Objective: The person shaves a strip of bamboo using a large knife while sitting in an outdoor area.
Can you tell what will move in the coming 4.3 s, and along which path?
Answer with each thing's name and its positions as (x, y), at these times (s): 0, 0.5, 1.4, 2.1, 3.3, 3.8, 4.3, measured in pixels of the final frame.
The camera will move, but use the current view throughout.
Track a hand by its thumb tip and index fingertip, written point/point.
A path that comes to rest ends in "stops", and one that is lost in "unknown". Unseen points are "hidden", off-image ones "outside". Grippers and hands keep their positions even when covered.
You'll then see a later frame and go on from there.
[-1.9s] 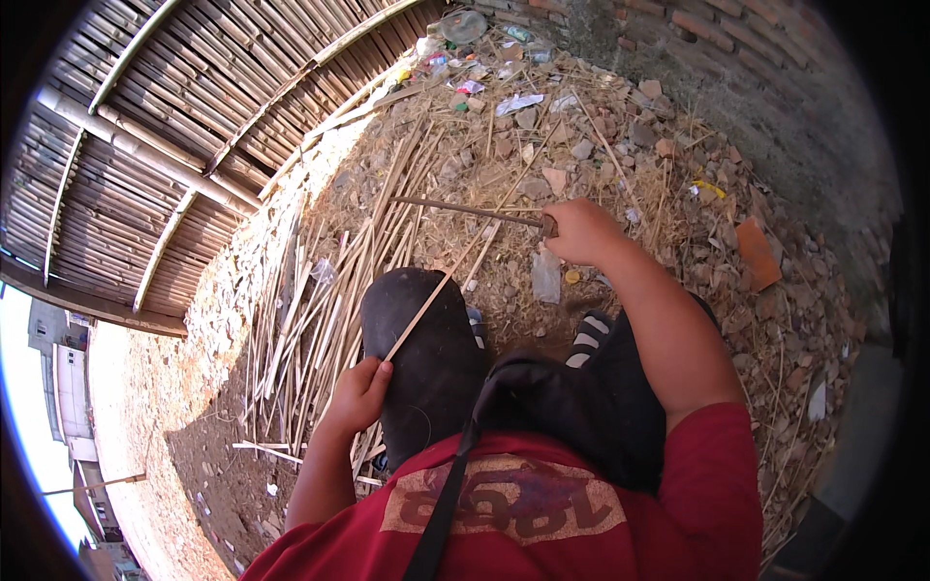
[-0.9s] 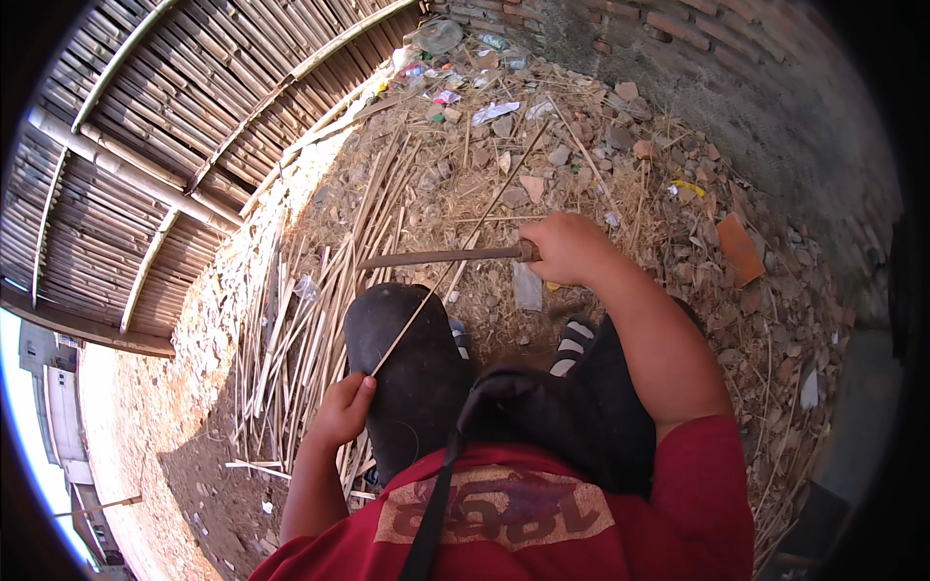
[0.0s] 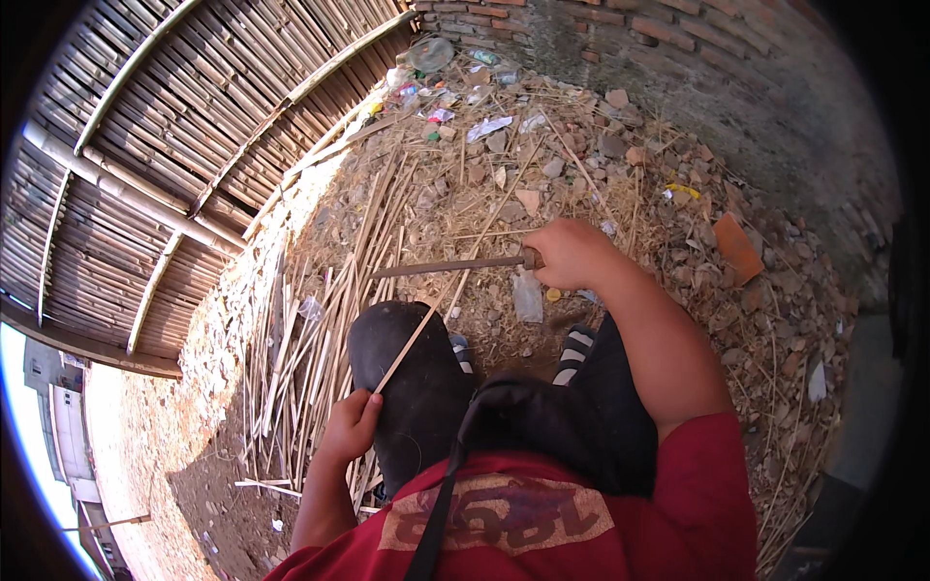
large knife with wooden handle: (468, 264) (462, 267) (457, 248) (524, 178) (437, 306) (439, 298) (448, 275)
long thin bamboo strip: (433, 309) (427, 303) (432, 305) (435, 306) (421, 325) (420, 329) (427, 319)
left hand: (376, 395)/(369, 413) (375, 395)/(369, 412) (379, 399)/(368, 414) (372, 402)/(368, 416) (383, 415)/(366, 421) (380, 416)/(360, 408) (375, 410)/(366, 420)
right hand: (549, 268)/(542, 259) (546, 271)/(541, 259) (542, 258)/(535, 247) (570, 231)/(572, 216) (504, 306)/(510, 290) (504, 304)/(512, 285) (514, 286)/(518, 271)

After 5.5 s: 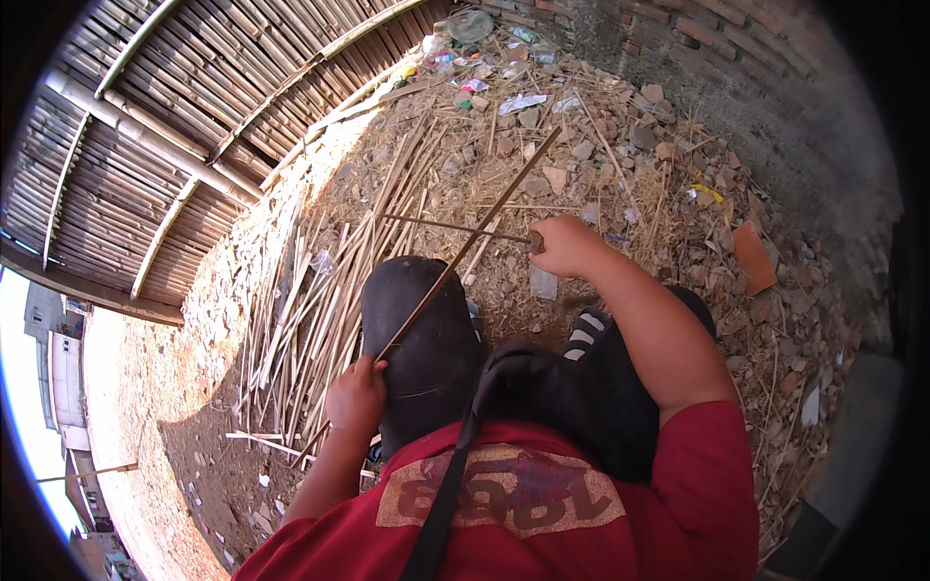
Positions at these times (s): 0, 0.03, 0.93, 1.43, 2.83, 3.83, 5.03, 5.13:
large knife with wooden handle: (472, 231) (472, 231) (470, 236) (606, 176) (554, 100) (517, 145) (454, 247) (447, 263)
long thin bamboo strip: (442, 279) (440, 279) (450, 276) (452, 279) (448, 49) (399, 165) (436, 271) (433, 279)
left hand: (380, 363)/(369, 372) (380, 364)/(369, 373) (377, 364)/(366, 374) (363, 350)/(352, 362) (489, 82)/(518, 79) (322, 158)/(324, 123) (390, 341)/(377, 355) (390, 342)/(377, 355)
right hand: (536, 259)/(537, 248) (535, 261)/(536, 251) (553, 245)/(552, 233) (612, 201)/(616, 191) (569, 206)/(575, 194) (587, 223)/(588, 205) (520, 265)/(522, 251) (523, 263)/(522, 249)

